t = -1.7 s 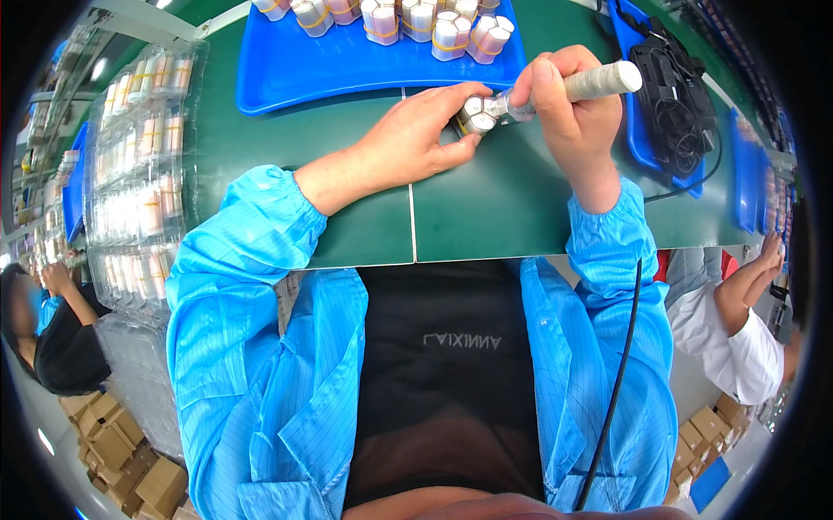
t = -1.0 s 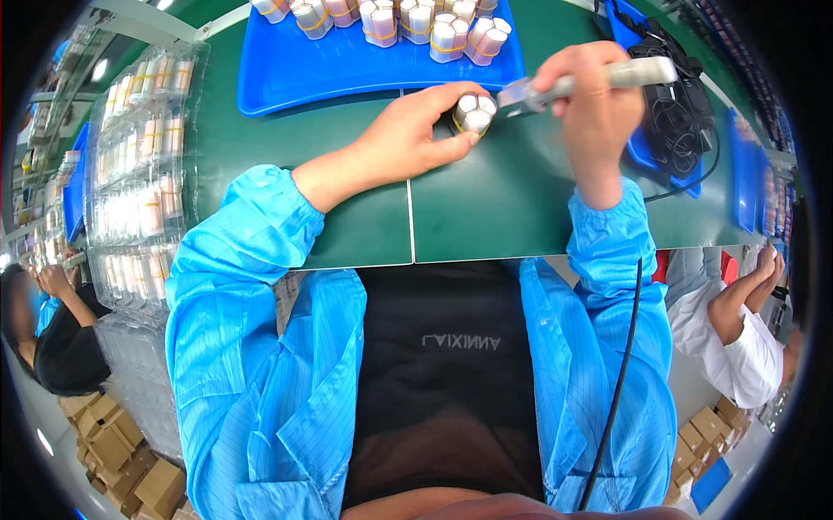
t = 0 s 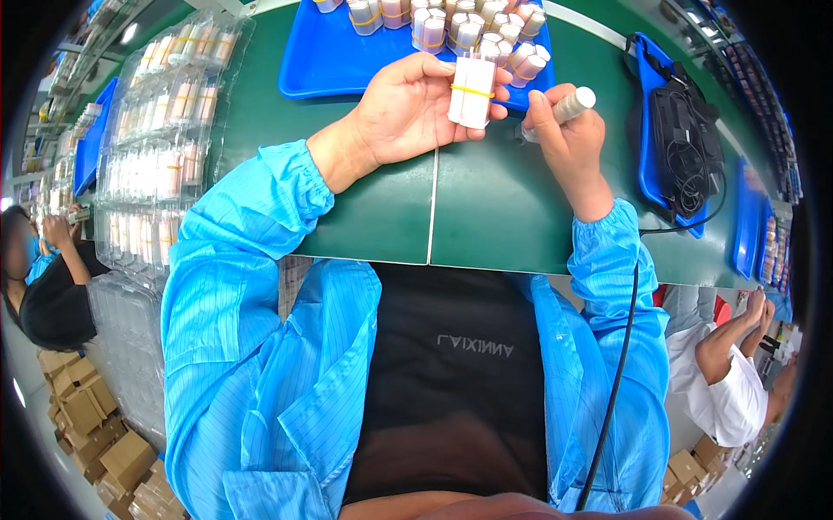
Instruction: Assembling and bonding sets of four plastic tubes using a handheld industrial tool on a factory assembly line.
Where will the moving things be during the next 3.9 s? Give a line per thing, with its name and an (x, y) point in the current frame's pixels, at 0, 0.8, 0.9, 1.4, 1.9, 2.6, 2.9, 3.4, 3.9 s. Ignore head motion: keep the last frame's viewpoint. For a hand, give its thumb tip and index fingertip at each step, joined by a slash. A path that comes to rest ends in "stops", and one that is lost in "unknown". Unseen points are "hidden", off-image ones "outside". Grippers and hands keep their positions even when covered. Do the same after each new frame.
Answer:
handheld tool with white wrapped handle: (560, 112) (585, 109) (604, 111) (602, 139) (605, 125) (528, 160) (528, 156) (519, 161) (538, 121)
rubber-banded bundle of plastic tubes: (472, 91) (487, 108) (493, 130) (497, 143) (497, 139) (190, 54) (143, 58) hidden hidden
left hand: (447, 58)/(508, 75) (484, 119)/(509, 92) (489, 152)/(507, 113) (495, 168)/(503, 123) (499, 166)/(504, 116) (151, 9)/(138, 22) (141, 56)/(132, 68) (141, 67)/(129, 78) (520, 35)/(517, 3)
right hand: (526, 94)/(539, 109) (557, 86)/(561, 102) (587, 83)/(583, 99) (592, 111)/(583, 118) (617, 95)/(600, 107) (493, 138)/(514, 144) (494, 135)/(513, 140) (484, 136)/(513, 143) (499, 114)/(525, 121)

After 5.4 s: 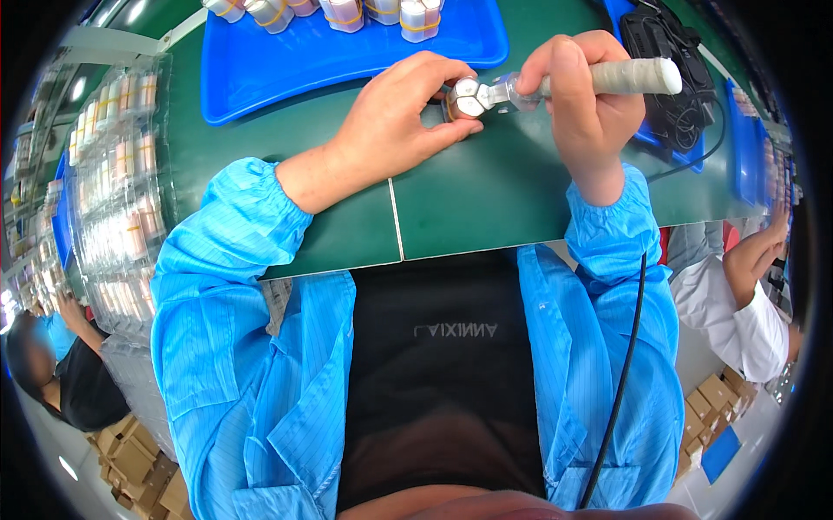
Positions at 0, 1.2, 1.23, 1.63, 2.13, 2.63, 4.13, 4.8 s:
handheld tool with white wrapped handle: (586, 81) (574, 75) (571, 75) (613, 63) (583, 75) (588, 70) (565, 73) (586, 65)
left hand: (473, 127)/(473, 77) (471, 123)/(472, 76) (471, 123)/(473, 76) (471, 128)/(482, 68) (468, 120)/(475, 70) (456, 120)/(478, 73) (468, 120)/(480, 70) (469, 118)/(482, 70)
right hand: (565, 53)/(554, 60) (552, 47)/(544, 60) (548, 48)/(541, 60) (627, 30)/(606, 41) (566, 45)/(552, 54) (576, 39)/(562, 53) (527, 52)/(531, 68) (576, 32)/(558, 49)

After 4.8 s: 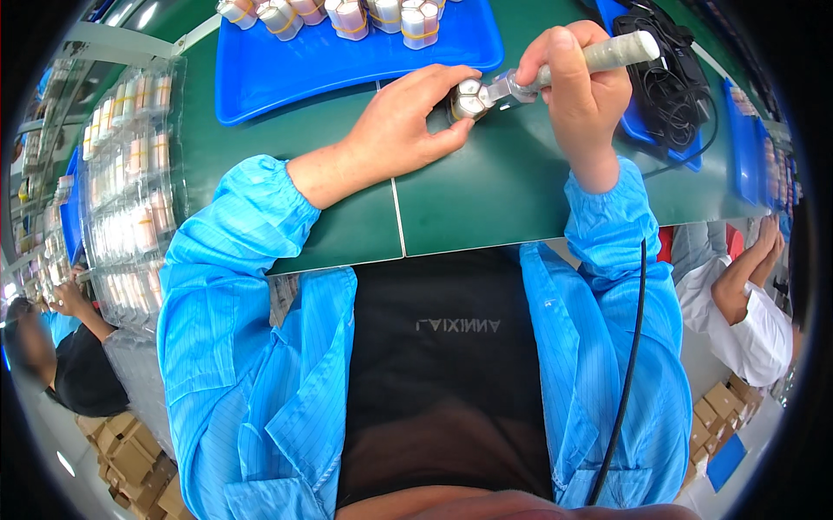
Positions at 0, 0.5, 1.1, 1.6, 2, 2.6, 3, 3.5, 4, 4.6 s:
handheld tool with white wrapped handle: (575, 65) (574, 42) (546, 58) (539, 64) (518, 70) (529, 91) (530, 93) (509, 97) (517, 92) (590, 63)
rubber-banded bundle of plastic tubes: (469, 101) (470, 98) (440, 80) (427, 83) (408, 68) (130, 113) (93, 134) hidden hidden hidden
rubber-banded bundle of plastic tubes: (420, 25) (420, 25) (420, 25) (420, 25) (420, 25) (420, 25) (420, 25) (420, 25) (405, 24) (473, 104)
left hand: (469, 121)/(481, 75) (463, 92)/(479, 61) (413, 55)/(470, 47) (395, 55)/(460, 53) (383, 42)/(448, 44) (67, 118)/(62, 129) (93, 133)/(89, 137) outside/(137, 6) (415, 11)/outside (469, 126)/(494, 87)
right hand: (565, 34)/(549, 51) (572, 15)/(557, 31) (518, 37)/(517, 53) (499, 42)/(511, 61) (476, 54)/(495, 71) (488, 64)/(501, 79) (489, 66)/(502, 80) (454, 76)/(482, 89) (461, 69)/(493, 84) (592, 33)/(574, 42)

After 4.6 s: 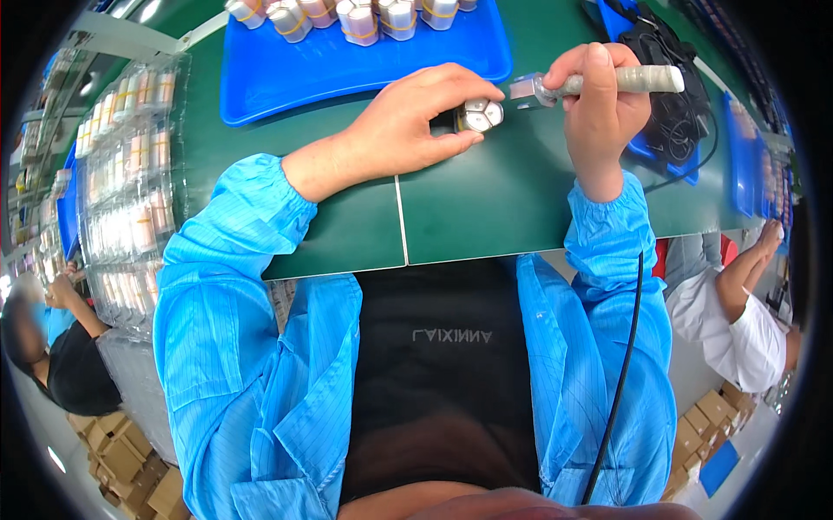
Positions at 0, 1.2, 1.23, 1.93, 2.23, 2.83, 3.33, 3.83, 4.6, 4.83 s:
handheld tool with white wrapped handle: (596, 82) (567, 96) (569, 96) (577, 83) (598, 77) (577, 88) (605, 83) (602, 89) (572, 90) (572, 86)
left hand: (473, 138)/(501, 100) (479, 137)/(490, 93) (478, 137)/(490, 93) (470, 130)/(492, 86) (474, 132)/(484, 79) (480, 132)/(495, 84) (481, 135)/(496, 86) (482, 142)/(490, 82) (482, 136)/(489, 93) (482, 134)/(490, 92)
right hand: (601, 52)/(582, 60) (540, 73)/(535, 87) (549, 71)/(542, 85) (574, 55)/(559, 70) (604, 46)/(587, 58) (563, 60)/(551, 73) (607, 51)/(589, 62) (602, 58)/(584, 68) (549, 66)/(541, 79) (554, 61)/(547, 74)

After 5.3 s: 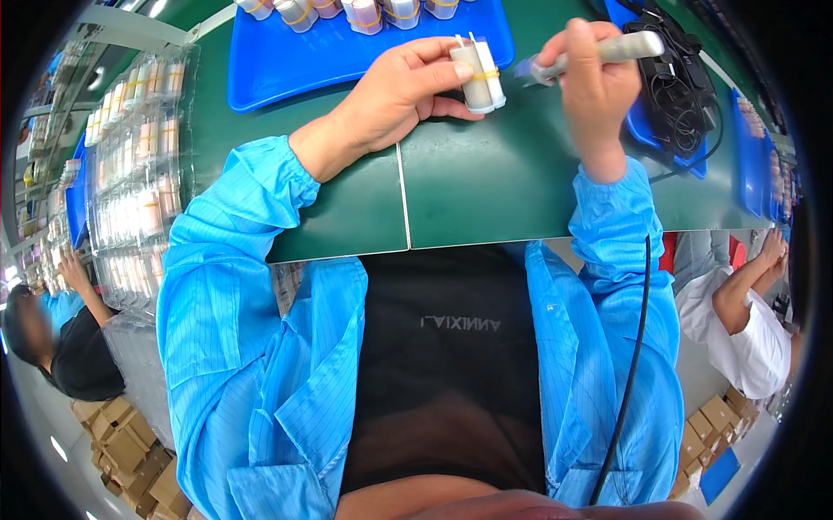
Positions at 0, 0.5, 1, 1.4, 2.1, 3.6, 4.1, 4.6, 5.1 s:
handheld tool with white wrapped handle: (590, 56) (557, 68) (549, 66) (547, 86) (534, 83) (595, 70) (582, 83) (571, 75) (573, 73)
rubber-banded bundle of plastic tubes: (478, 75) (454, 63) (441, 60) outside hidden hidden hidden hidden hidden
rubber-banded bundle of plastic tubes: (402, 10) (402, 10) (402, 10) (402, 10) (402, 10) (478, 101) stops
left hand: (468, 70)/(484, 52) (433, 35)/(483, 46) (408, 25)/(479, 37) outside (128, 138)/(126, 147) (467, 120)/(494, 82) (484, 125)/(486, 72) stops
right hand: (581, 28)/(569, 42) (527, 49)/(525, 62) (508, 47)/(518, 63) (512, 60)/(519, 76) (501, 59)/(514, 76) (589, 37)/(577, 52) (568, 53)/(558, 61) (546, 52)/(537, 63) (550, 50)/(542, 61)

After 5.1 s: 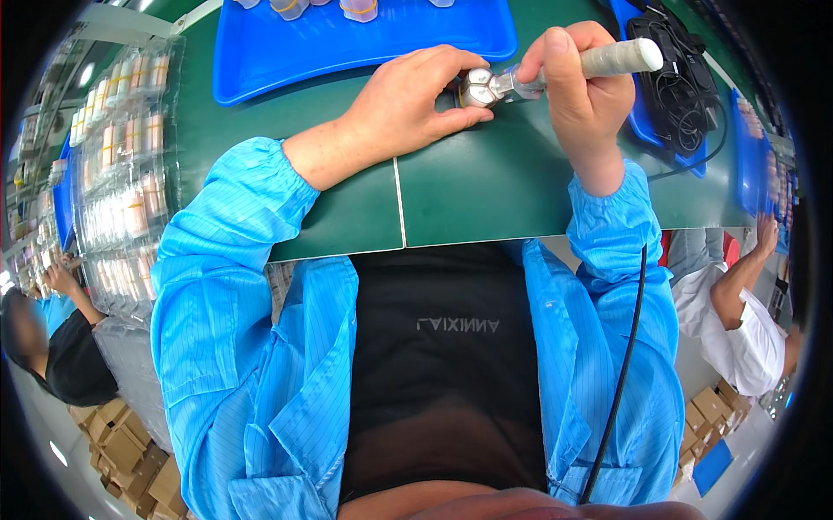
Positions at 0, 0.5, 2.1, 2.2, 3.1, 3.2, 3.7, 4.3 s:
handheld tool with white wrapped handle: (579, 68) (607, 57) (618, 56) (613, 54) (577, 57) (592, 57) (568, 48) (566, 45)
rubber-banded bundle of plastic tubes: (475, 90) (474, 92) (480, 91) (480, 90) (477, 84) (475, 83) (462, 60) (437, 54)
left hand: (482, 116)/(484, 65) (476, 112)/(494, 64) (476, 111)/(491, 57) (478, 111)/(489, 52) (478, 108)/(485, 62) (473, 109)/(484, 58) (442, 41)/(482, 44) (409, 20)/(480, 30)
right hand: (556, 42)/(547, 53) (615, 26)/(590, 39) (626, 24)/(599, 35) (624, 22)/(597, 33) (556, 31)/(544, 48) (585, 21)/(567, 40) (552, 20)/(540, 39) (538, 18)/(530, 39)

